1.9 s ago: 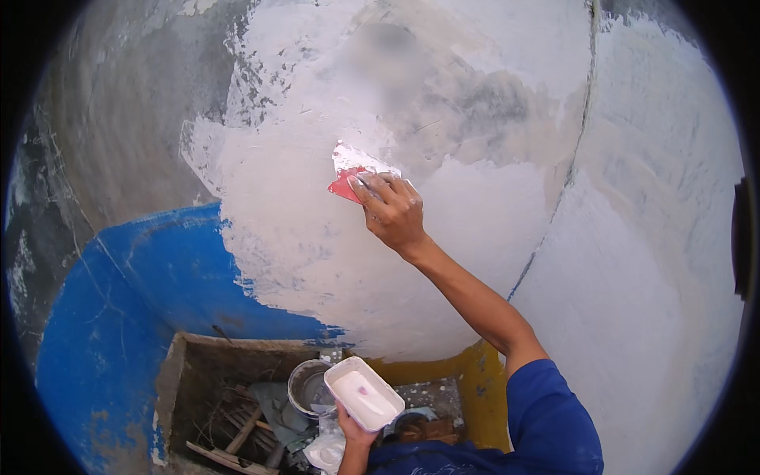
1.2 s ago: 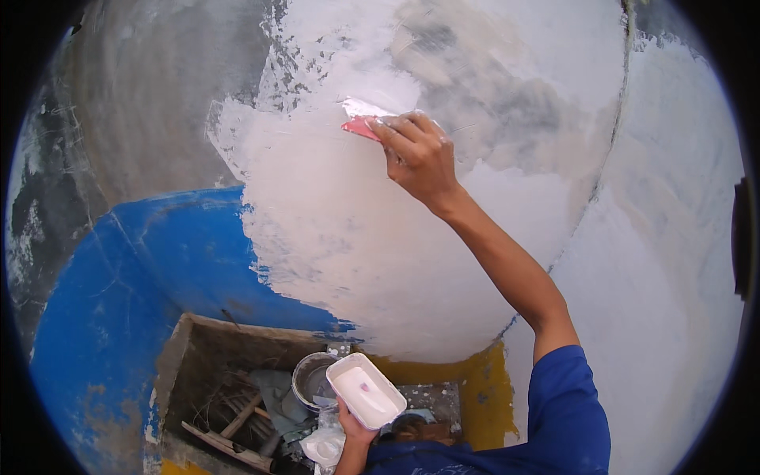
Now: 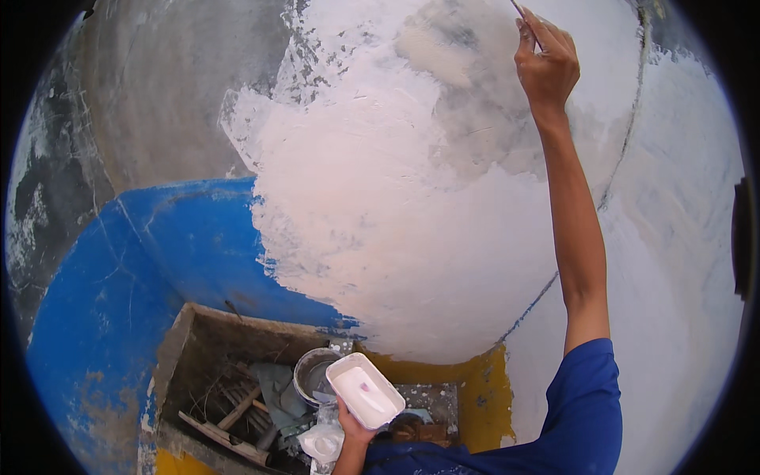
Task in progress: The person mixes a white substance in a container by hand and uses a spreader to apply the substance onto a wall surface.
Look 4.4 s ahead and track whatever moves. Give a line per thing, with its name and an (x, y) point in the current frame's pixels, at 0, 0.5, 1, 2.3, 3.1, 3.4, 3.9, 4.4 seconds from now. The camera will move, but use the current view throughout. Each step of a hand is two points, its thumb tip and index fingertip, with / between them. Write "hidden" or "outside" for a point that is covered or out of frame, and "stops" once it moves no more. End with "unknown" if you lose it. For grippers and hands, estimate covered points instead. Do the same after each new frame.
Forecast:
red plastic spreader: (526, 23) (417, 61) (383, 98) (435, 72) (410, 110) (440, 107) (542, 51) (449, 166)
right hand: (522, 27)/(520, 9) (435, 83)/(423, 65) (402, 115)/(384, 104) (425, 112)/(409, 91) (416, 140)/(398, 122) (435, 145)/(424, 123) (534, 80)/(532, 58) (450, 198)/(441, 180)

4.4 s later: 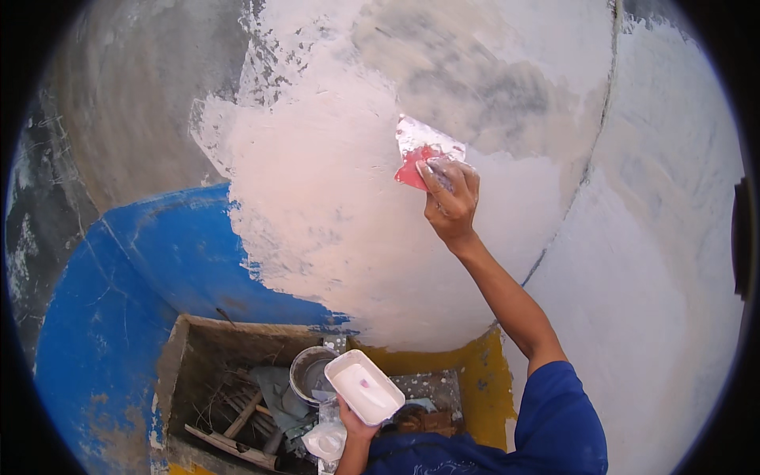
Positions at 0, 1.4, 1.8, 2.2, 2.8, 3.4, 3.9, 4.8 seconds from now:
red plastic spreader: (425, 151) (462, 175) (423, 175) (506, 139) (490, 99) (408, 329) (414, 360) (423, 351)
white rectangular plastic tub: (365, 387) (366, 386) (366, 384) (365, 386) (364, 386) (381, 383) (409, 365) (412, 363)
left hand: (338, 392)/(358, 377) (339, 390)/(359, 375) (338, 388)/(359, 374) (337, 390)/(358, 375) (336, 392)/(357, 375) (351, 386)/(373, 372) (381, 369)/(403, 356) (383, 365)/(403, 347)
right hand: (430, 183)/(417, 165) (466, 195)/(467, 174) (434, 199)/(422, 183) (500, 173)/(499, 151) (489, 136)/(486, 112) (421, 330)/(421, 314) (426, 372)/(422, 360) (431, 363)/(428, 344)

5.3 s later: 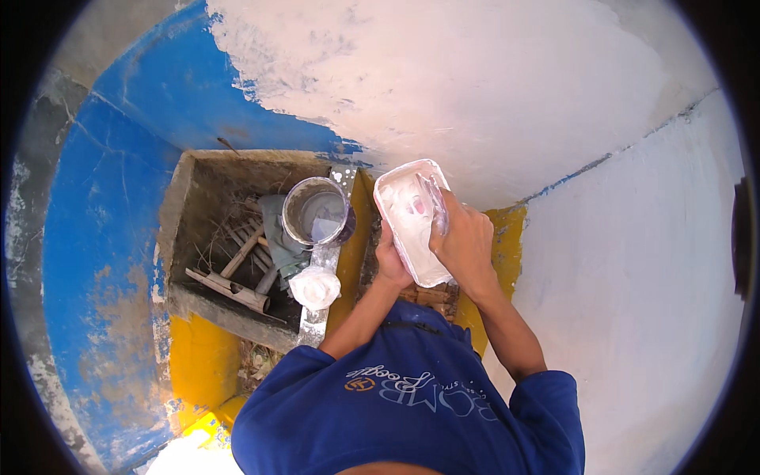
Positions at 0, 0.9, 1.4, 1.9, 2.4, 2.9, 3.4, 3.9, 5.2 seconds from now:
red plastic spreader: (432, 204) (404, 218) (418, 211) (410, 212) (405, 217) (401, 215) (396, 226) (402, 214) (379, 213)
white rectangular plastic tub: (417, 221) (416, 213) (413, 212) (417, 217) (415, 219) (415, 219) (411, 219) (403, 218) (398, 215)
left hand: (380, 219)/(412, 200) (381, 216)/(407, 195) (379, 215)/(408, 191) (374, 215)/(406, 191) (381, 219)/(404, 194) (374, 219)/(401, 194) (371, 221)/(402, 200) (371, 222)/(394, 197) (361, 219)/(384, 193)
right hand: (440, 223)/(441, 194) (423, 230)/(411, 199) (424, 234)/(423, 205) (424, 224)/(426, 185) (421, 226)/(420, 191) (416, 225)/(416, 191) (416, 238)/(406, 201) (414, 234)/(406, 197) (393, 221)/(394, 187)

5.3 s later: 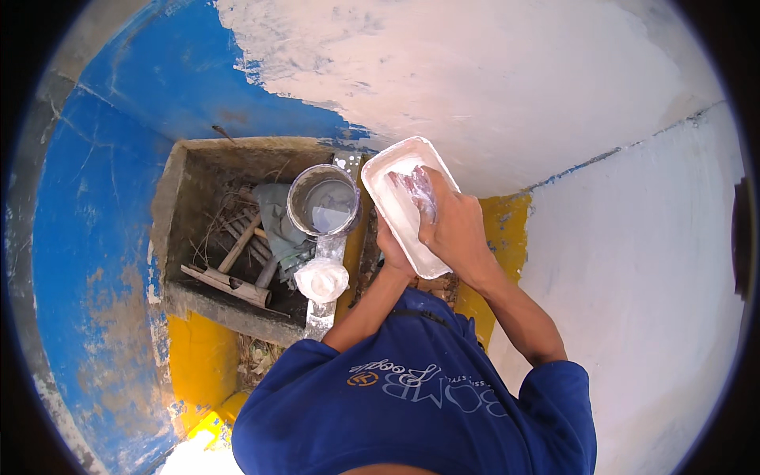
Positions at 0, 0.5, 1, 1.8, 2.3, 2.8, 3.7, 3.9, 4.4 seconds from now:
red plastic spreader: (414, 192) (419, 205) (421, 190) (413, 200) (426, 207) (427, 196) (413, 198) (409, 196) (426, 193)
right hand: (426, 209)/(423, 175) (432, 216)/(428, 182) (434, 204)/(431, 167) (429, 216)/(428, 179) (440, 222)/(434, 185) (437, 217)/(431, 178) (430, 215)/(428, 175) (426, 211)/(426, 171) (443, 207)/(442, 166)

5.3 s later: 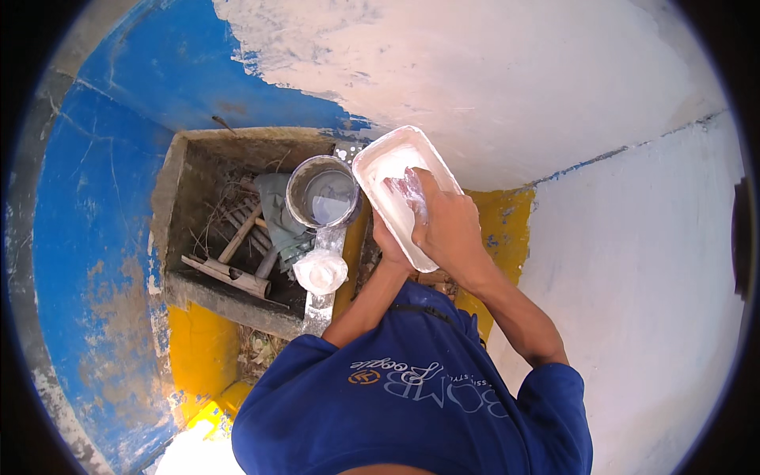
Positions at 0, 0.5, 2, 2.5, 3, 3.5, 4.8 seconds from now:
left hand: (374, 199)/(396, 173) (377, 202)/(397, 174) (363, 204)/(393, 176) stops
right hand: (424, 211)/(420, 170) (423, 208)/(419, 172) (425, 217)/(413, 176) (418, 211)/(415, 174) (413, 214)/(409, 179) (432, 197)/(423, 158) (415, 209)/(410, 168)

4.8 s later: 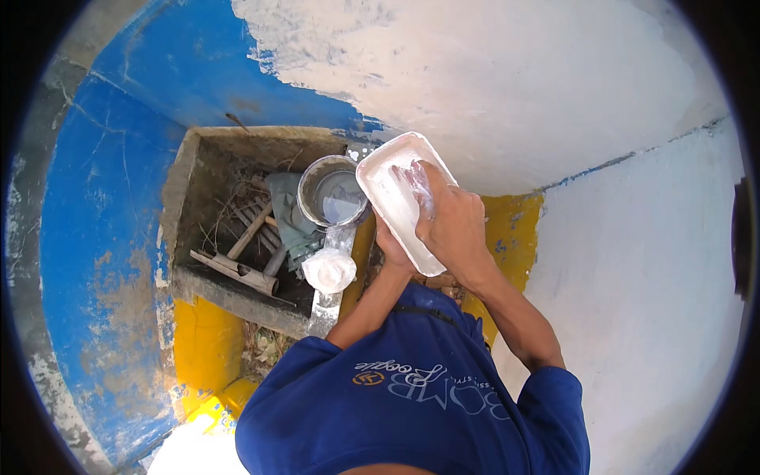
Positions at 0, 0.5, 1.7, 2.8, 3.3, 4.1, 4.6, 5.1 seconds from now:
red plastic spreader: (413, 186) (412, 181) (414, 180) (406, 190) (398, 191) (413, 173) (399, 193) (398, 189)
right hand: (425, 207)/(421, 167) (420, 199)/(420, 159) (431, 203)/(420, 160) (420, 221)/(407, 179) (412, 210)/(409, 174) (422, 191)/(419, 152) (416, 213)/(407, 170) (415, 206)/(409, 168)

